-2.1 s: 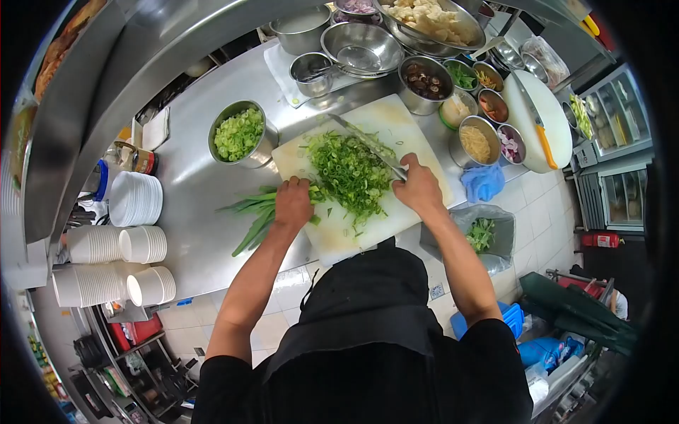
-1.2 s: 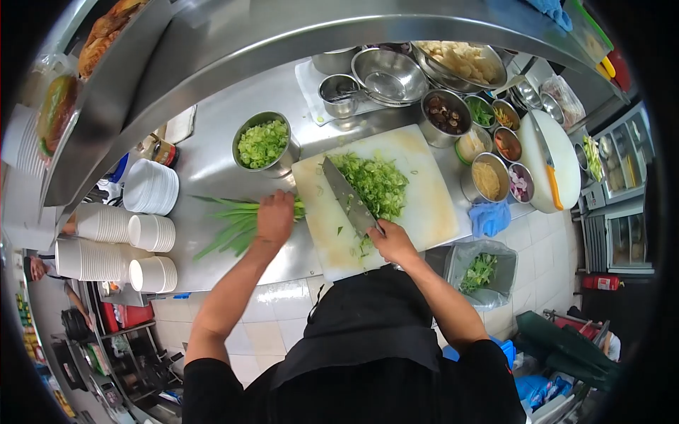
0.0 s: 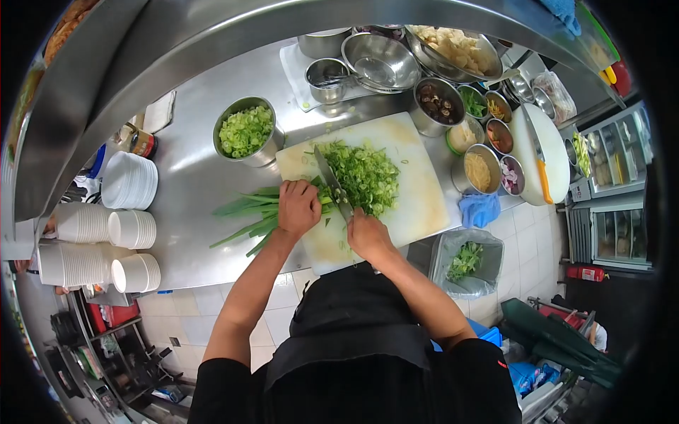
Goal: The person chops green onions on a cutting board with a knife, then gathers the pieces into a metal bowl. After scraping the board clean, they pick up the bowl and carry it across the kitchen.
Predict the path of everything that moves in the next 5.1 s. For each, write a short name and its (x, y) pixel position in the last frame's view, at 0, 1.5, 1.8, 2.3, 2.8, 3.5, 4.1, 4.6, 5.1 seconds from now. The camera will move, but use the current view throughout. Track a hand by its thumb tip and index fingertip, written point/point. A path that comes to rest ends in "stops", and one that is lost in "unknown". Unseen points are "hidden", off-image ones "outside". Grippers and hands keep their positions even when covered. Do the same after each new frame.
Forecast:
steel chef's knife: (333, 183) (316, 177) (316, 183) (314, 179) (313, 189) (316, 183) (311, 194) (303, 182) (306, 183)
left hand: (312, 195)/(316, 187) (312, 196)/(314, 188) (311, 195)/(313, 188) (310, 199)/(311, 191) (308, 197)/(310, 189) (301, 196)/(303, 191) (301, 198)/(304, 192) stops
right hand: (350, 220)/(358, 217) (339, 217)/(341, 210) (340, 225)/(342, 220) (338, 219)/(341, 212) (342, 232)/(345, 227) (339, 215)/(342, 211) (333, 235)/(337, 227) (321, 223)/(327, 218) (329, 217)/(334, 216)

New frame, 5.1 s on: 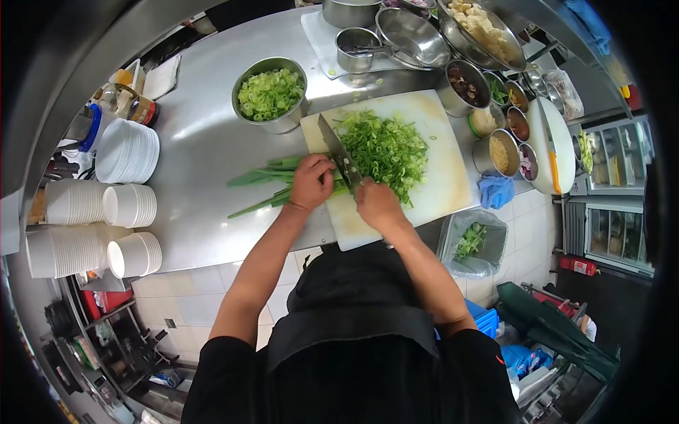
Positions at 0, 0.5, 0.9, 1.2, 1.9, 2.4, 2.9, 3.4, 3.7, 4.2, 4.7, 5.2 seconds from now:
steel chef's knife: (339, 152) (340, 168) (337, 165) (335, 156) (338, 157) (372, 156) (371, 153) (368, 152) (368, 153) (365, 149) (365, 149) (360, 148)
bunch of green onions: (285, 180) (286, 180) (286, 179) (285, 179) (288, 179) (289, 187) (317, 185) (307, 180) (315, 171) (311, 182) (307, 179) (305, 177)
left hand: (326, 169)/(331, 164) (328, 170)/(331, 165) (326, 171)/(329, 165) (325, 170)/(328, 165) (328, 170)/(326, 150) (325, 196)/(321, 151) (363, 198)/(346, 139) (339, 176)/(335, 151) (335, 171)/(334, 147) (365, 169)/(351, 138) (351, 162)/(354, 156) (350, 165)/(352, 159)
right hand: (364, 189)/(367, 188) (362, 211)/(365, 204) (361, 210)/(363, 204) (360, 201)/(364, 196) (356, 188)/(361, 190) (387, 181)/(388, 180) (388, 182)/(390, 183) (387, 180)/(388, 180) (387, 180)/(389, 180) (382, 191)/(387, 187) stops

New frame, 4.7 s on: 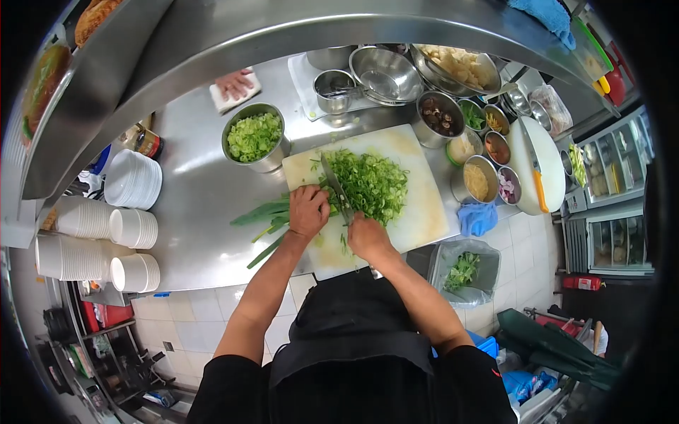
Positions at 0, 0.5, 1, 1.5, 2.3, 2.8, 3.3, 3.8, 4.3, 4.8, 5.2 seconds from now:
steel chef's knife: (336, 185) (330, 185) (329, 188) (327, 187) (331, 188) (328, 186) (324, 184) (319, 185) (337, 186) (322, 186) (320, 183)
right hand: (354, 223)/(360, 221) (353, 227)/(355, 222) (348, 227)/(351, 222) (350, 223)/(353, 216) (355, 228)/(358, 220) (352, 225)/(355, 219) (347, 220)/(350, 214) (345, 227)/(347, 219) (356, 217)/(362, 213) (347, 228)/(349, 221) (344, 219)/(346, 215)

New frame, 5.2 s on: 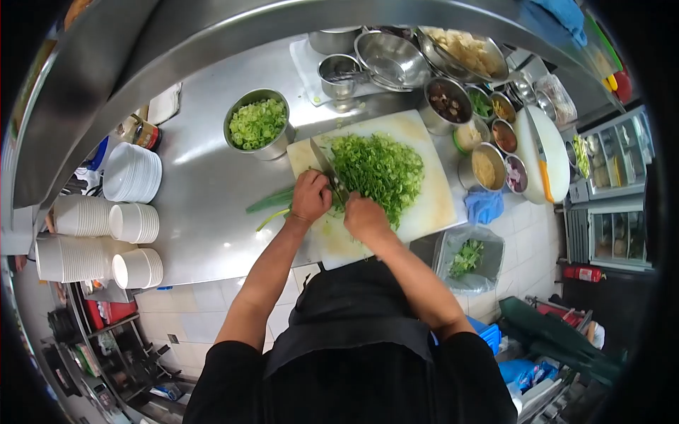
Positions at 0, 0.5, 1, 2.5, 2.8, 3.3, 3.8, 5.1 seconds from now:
steel chef's knife: (328, 170) (333, 177) (325, 173) (331, 177) (329, 177) (323, 174) (329, 176) (347, 174)
bunch of green onions: (293, 197) (294, 198) (291, 199) (295, 204) (296, 204) (295, 205) (298, 205) (313, 198)
single pale yellow-green onion stalk: (271, 217) (270, 217) (269, 218) (270, 218) (270, 218) (272, 220) (273, 220) (252, 221)
left hand: (323, 187)/(325, 181) (321, 185)/(323, 179) (319, 187)/(322, 182) (321, 186)/(324, 182) (320, 187)/(323, 183) (318, 184)/(320, 179) (326, 207)/(318, 179) (242, 241)/(240, 236)
right hand: (352, 207)/(355, 203) (360, 219)/(362, 211) (352, 217)/(356, 210) (359, 218)/(362, 210) (356, 218)/(358, 209) (345, 214)/(348, 210) (352, 205)/(357, 204) (366, 204)/(372, 199)

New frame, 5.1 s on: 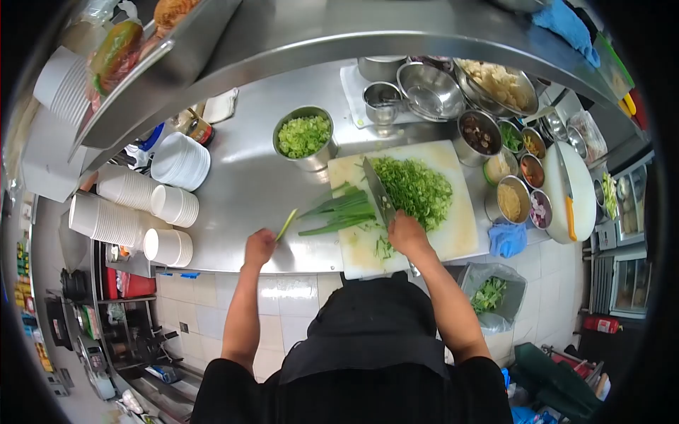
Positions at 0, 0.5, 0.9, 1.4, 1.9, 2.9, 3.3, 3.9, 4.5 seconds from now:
single pale yellow-green onion stalk: (286, 224) (348, 204) (358, 203) hidden hidden hidden hidden hidden hidden
left hand: (274, 241)/(272, 236) (323, 214)/(325, 209) (364, 225)/(350, 180) (362, 207)/(363, 185) (362, 204)/(366, 184) (364, 208)/(365, 195) (363, 205)/(366, 193) (357, 212)/(365, 197) (360, 212)/(366, 207)

